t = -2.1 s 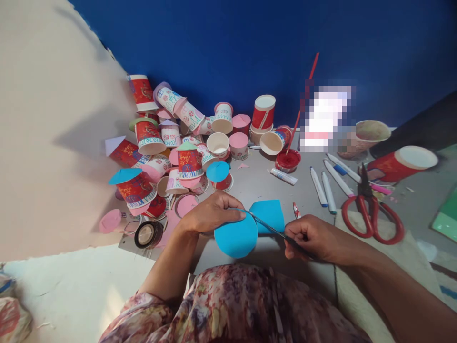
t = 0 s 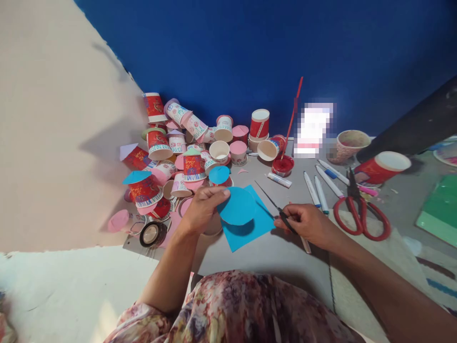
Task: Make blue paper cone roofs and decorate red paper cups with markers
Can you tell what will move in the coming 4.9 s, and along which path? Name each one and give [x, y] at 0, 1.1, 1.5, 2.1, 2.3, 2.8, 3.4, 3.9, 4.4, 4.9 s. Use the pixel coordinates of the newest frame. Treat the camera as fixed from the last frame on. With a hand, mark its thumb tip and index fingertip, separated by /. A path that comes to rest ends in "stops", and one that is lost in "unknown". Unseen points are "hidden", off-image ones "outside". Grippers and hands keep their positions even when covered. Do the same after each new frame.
blue paper circle: [236, 206] [272, 231] [271, 213] [255, 236] [261, 227] [259, 213] [268, 211] [268, 214] stops
black-handled scissors: [280, 211] [267, 210] [257, 191] [270, 206] [274, 200] stops
left hand: [233, 191]/[231, 202] [272, 222]/[277, 217] [271, 201]/[275, 201] [257, 227]/[260, 232] [260, 220]/[266, 225] [261, 205]/[262, 208] [271, 216]/[271, 212] [271, 215]/[272, 219] [277, 223]/[272, 217] [277, 221]/[274, 218]
right hand: [270, 220]/[289, 229] [273, 226]/[274, 228] [278, 215]/[273, 212] [276, 216]/[275, 209] [286, 211]/[285, 206] [283, 213]/[269, 201] [275, 212]/[278, 216] [273, 214]/[273, 207] stops

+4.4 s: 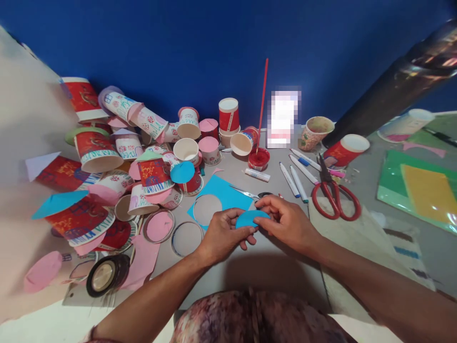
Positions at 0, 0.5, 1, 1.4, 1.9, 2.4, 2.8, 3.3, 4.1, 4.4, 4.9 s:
blue paper circle: [252, 220] [252, 220] [250, 222] [250, 224] [255, 228] [257, 228] [256, 229] [249, 218] [232, 201] [224, 198] [219, 196]
black-handled scissors: [256, 197] [256, 197] [256, 197] [256, 197] [256, 197] [256, 197] [256, 197] [256, 197] [257, 201] [256, 197] [259, 212]
left hand: [263, 230]/[256, 221] [263, 227]/[258, 222] [258, 231]/[253, 219] [252, 232]/[251, 219] [256, 237]/[253, 222] [258, 239]/[254, 223] [260, 239]/[256, 224] [258, 233]/[249, 211] [223, 200]/[223, 209] [218, 197]/[213, 202] [210, 198]/[207, 202]
right hand: [256, 219]/[254, 209] [255, 220]/[254, 211] [254, 222]/[252, 215] [256, 223]/[254, 213] [263, 237]/[244, 213] [263, 238]/[247, 218] [266, 236]/[248, 217] [266, 218]/[259, 220] [265, 209]/[267, 204] [266, 203]/[268, 203] [257, 228]/[261, 228]

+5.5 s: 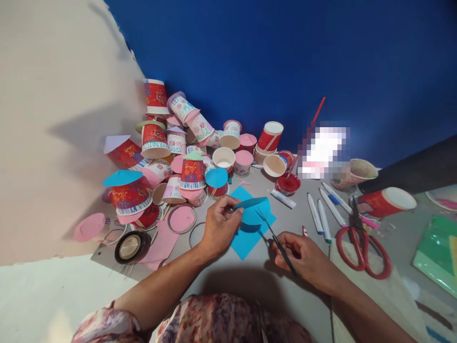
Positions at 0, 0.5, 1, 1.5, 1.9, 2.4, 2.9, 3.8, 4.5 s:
black-handled scissors: [276, 241] [276, 241] [275, 242] [274, 242] [275, 243] [274, 244] [274, 246] [275, 241] [271, 228]
left hand: [244, 208]/[236, 211] [249, 209]/[239, 212] [246, 206]/[235, 209] [250, 209]/[240, 212] [249, 209]/[239, 210] [252, 209]/[249, 214] [252, 213]/[250, 219] [244, 214]/[239, 223] [251, 214]/[245, 216]
right hand: [272, 259]/[277, 257] [269, 256]/[276, 259] [270, 257]/[275, 259] [269, 257]/[275, 259] [269, 256]/[278, 263] [268, 259]/[284, 268] [268, 260]/[283, 270] [269, 251]/[283, 254] [283, 239]/[284, 226]

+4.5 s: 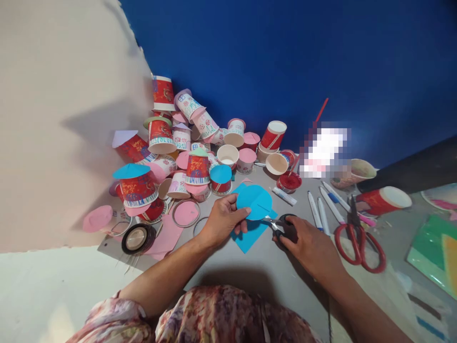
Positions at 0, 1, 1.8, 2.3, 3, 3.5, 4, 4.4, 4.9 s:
blue paper circle: [254, 202] [269, 222] [276, 238] [273, 244] [269, 239] [262, 224] [261, 218] [257, 224] [259, 226]
black-handled scissors: [273, 223] [271, 221] [271, 221] [271, 221] [271, 221] [277, 227] [282, 204] stops
left hand: [255, 208]/[248, 210] [265, 227]/[258, 228] [282, 251]/[276, 235] [285, 256]/[278, 243] [276, 244]/[271, 234] [264, 226]/[256, 225] [256, 224]/[256, 222] [249, 220]/[252, 204] [250, 220]/[255, 207]
right hand: [283, 234]/[284, 222] [292, 225]/[286, 236] [284, 234]/[293, 248] [285, 239]/[291, 256] [281, 237]/[288, 253] [284, 227]/[285, 232] [289, 213]/[288, 211] [282, 228]/[280, 230] [265, 243]/[265, 240]

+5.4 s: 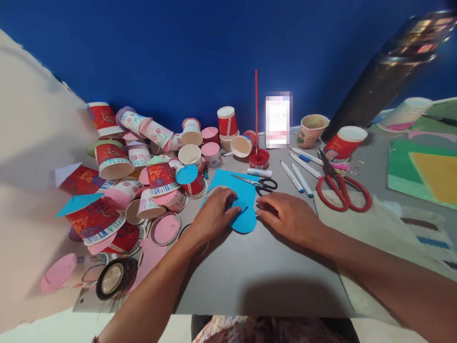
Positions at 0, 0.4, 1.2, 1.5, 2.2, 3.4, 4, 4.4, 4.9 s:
blue paper circle: [243, 217] [247, 202] [253, 212] [253, 213] [246, 210] [249, 210] [249, 211] [249, 213] [258, 225]
left hand: [238, 207]/[240, 204] [239, 200]/[237, 204] [251, 207]/[245, 197] [251, 206]/[246, 205] [243, 203]/[237, 191] [245, 218]/[248, 221] [244, 223]/[245, 227] [246, 221]/[249, 218] [260, 245]/[257, 234]
right hand: [259, 211]/[258, 207] [258, 204]/[258, 189] [262, 201]/[265, 208] [261, 203]/[265, 211] [260, 211]/[264, 217] [292, 176]/[298, 184] [264, 174]/[270, 174] stops

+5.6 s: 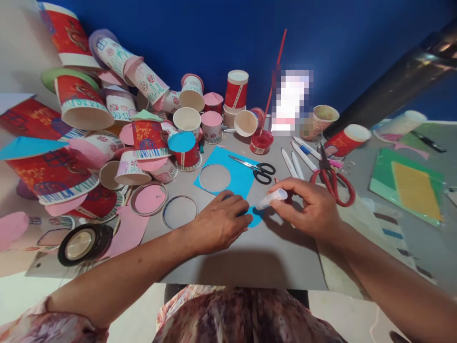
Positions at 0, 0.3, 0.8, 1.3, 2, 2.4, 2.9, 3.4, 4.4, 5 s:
blue paper circle: [253, 216] [249, 217] [250, 216] [253, 216] [244, 219] [244, 219] [244, 219] [244, 219] [248, 217] [249, 217]
white glue stick: [271, 198] [259, 208] [263, 207] [276, 198] [261, 206] [255, 207] [254, 206] [268, 197] [262, 206] [274, 197]
left hand: [247, 227]/[249, 223] [246, 224]/[245, 223] [246, 228]/[242, 225] [247, 228]/[242, 226] [257, 225]/[250, 201] [253, 215]/[250, 207] [252, 213]/[250, 206] [257, 225]/[255, 199] [247, 218]/[245, 215] [245, 218]/[243, 216]
right hand: [272, 199]/[270, 197] [261, 212]/[255, 207] [261, 209]/[262, 207] [271, 200]/[274, 198] [267, 209]/[258, 200] [265, 205]/[269, 209] [264, 209]/[266, 205] [271, 201]/[272, 193] [262, 210]/[258, 206] [270, 200]/[268, 198]

